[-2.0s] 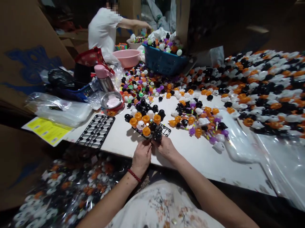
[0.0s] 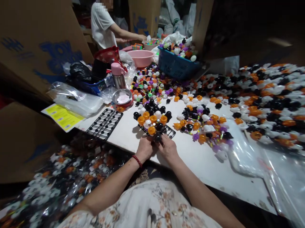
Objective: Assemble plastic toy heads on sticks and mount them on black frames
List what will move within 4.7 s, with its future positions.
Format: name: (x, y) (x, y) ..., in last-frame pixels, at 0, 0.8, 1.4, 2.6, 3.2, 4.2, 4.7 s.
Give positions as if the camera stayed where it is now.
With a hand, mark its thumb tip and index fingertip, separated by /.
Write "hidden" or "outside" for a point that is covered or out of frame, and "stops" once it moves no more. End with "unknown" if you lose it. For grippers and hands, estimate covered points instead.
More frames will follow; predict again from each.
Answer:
black grid frame with toy heads: (155, 128) (155, 127) (157, 127) (159, 125) (162, 127) (159, 125) (160, 124)
black toy head on stick: hidden hidden hidden (199, 126) (194, 123) (174, 129) (167, 131)
left hand: (156, 142)/(157, 144) (155, 142)/(156, 144) (159, 140)/(157, 141) (159, 140)/(168, 129) (160, 136)/(169, 130) (159, 137)/(168, 129) (162, 138)/(171, 128)
right hand: (157, 141)/(156, 142) (156, 141)/(156, 141) (167, 137)/(164, 134) (164, 133)/(162, 130) (193, 123)/(188, 121) (161, 134)/(161, 132) (162, 138)/(159, 137)

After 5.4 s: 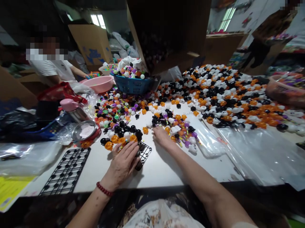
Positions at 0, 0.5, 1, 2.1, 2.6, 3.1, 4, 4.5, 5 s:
black toy head on stick: (155, 122) (155, 120) (147, 147) hidden hidden hidden hidden hidden hidden
white skull head on stick: hidden hidden hidden (180, 136) (160, 136) (147, 141) (139, 144) stops
right hand: (148, 140)/(146, 139) (160, 129)/(158, 129) (150, 143)/(150, 142) (179, 138)/(179, 133) (166, 143)/(167, 143) (142, 150)/(143, 149) (147, 149)/(143, 147) (172, 141)/(167, 135) (170, 137)/(168, 136)

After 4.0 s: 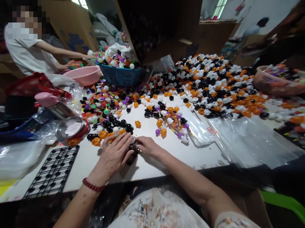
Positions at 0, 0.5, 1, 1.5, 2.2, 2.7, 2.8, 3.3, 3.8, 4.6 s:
orange pumpkin head on stick: (163, 133) (163, 133) (163, 136) (156, 144) (141, 134) (136, 137) (135, 137) (133, 138) (132, 139) (130, 140)
left hand: (131, 149)/(136, 138) (132, 148)/(135, 138) (131, 148)/(134, 138) (131, 147)/(134, 137) (124, 142)/(128, 132) (129, 143)/(133, 132) (133, 143)/(137, 131) (133, 142)/(134, 134) stops
right hand: (139, 144)/(135, 142) (164, 134)/(159, 129) (162, 131)/(160, 130) (155, 139)/(156, 127) (142, 132)/(145, 130) (138, 140)/(135, 138) (137, 141)/(132, 137) (164, 124)/(164, 122) (161, 125)/(161, 125) (151, 129)/(152, 126)

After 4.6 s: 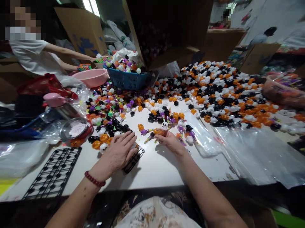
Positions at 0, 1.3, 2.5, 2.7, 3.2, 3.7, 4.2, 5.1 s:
black toy head on stick: hidden hidden hidden hidden hidden hidden (109, 162) (124, 153)
white ghost head on stick: (164, 126) (144, 136) (136, 141) (135, 143) (135, 140) (134, 140) (132, 140) (136, 136)
orange pumpkin head on stick: hidden (157, 131) (157, 131) (157, 131) (157, 131) (157, 131) (157, 131) (155, 154)
left hand: (136, 148)/(138, 138) (135, 147)/(139, 137) (137, 147)/(141, 137) (124, 166)/(131, 152) (117, 183)/(123, 173) (136, 149)/(139, 139) (120, 183)/(123, 172) (133, 173)/(134, 164)
right hand: (156, 135)/(158, 131) (136, 146)/(136, 145) (138, 149)/(135, 148) (145, 144)/(141, 139) (138, 151)/(133, 149) (136, 147)/(133, 147) (153, 141)/(154, 139) (143, 160)/(145, 155)

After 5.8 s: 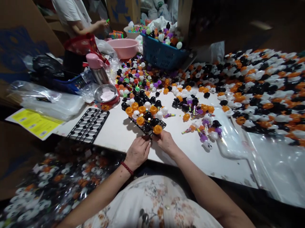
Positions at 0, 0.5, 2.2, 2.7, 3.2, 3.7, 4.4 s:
black grid frame with toy heads: (144, 117) (145, 116) (146, 118) (146, 119) (147, 116) (152, 115) (160, 118)
orange pumpkin head on stick: (158, 130) (150, 132) (149, 131) (149, 132) hidden hidden hidden
white skull head on stick: hidden hidden hidden (157, 128) hidden hidden (169, 127)
white skull head on stick: (207, 146) (207, 146) (207, 146) (207, 146) (207, 146) (207, 146) (185, 138)
left hand: (149, 145)/(153, 140) (148, 145)/(153, 140) (152, 138)/(152, 136) (150, 143)/(148, 138) (161, 133)/(167, 132) (163, 132)/(167, 131) (164, 144)/(175, 137)

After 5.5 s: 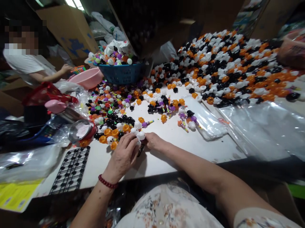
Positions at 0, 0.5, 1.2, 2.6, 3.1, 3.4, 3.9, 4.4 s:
black grid frame with toy heads: (123, 136) (121, 137) (123, 135) (123, 136) (125, 136) (125, 136) (125, 137) (126, 151)
white skull head on stick: (141, 136) hidden hidden hidden hidden hidden hidden (136, 154)
orange pumpkin head on stick: (164, 118) (159, 119) (152, 121) (146, 131) (147, 131) (148, 130) (146, 139) (144, 149)
left hand: (137, 147)/(141, 141) (143, 143)/(147, 137) (142, 144)/(144, 130) (146, 143)/(147, 128) (148, 138)/(150, 128) (146, 138)/(149, 127) (148, 138)/(152, 132) unknown
right hand: (142, 142)/(139, 142) (162, 124)/(157, 120) (158, 124)/(156, 124) (147, 139)/(145, 138) (147, 137)/(144, 136) (149, 138)/(146, 137) (148, 138)/(145, 138) (150, 152)/(146, 153)

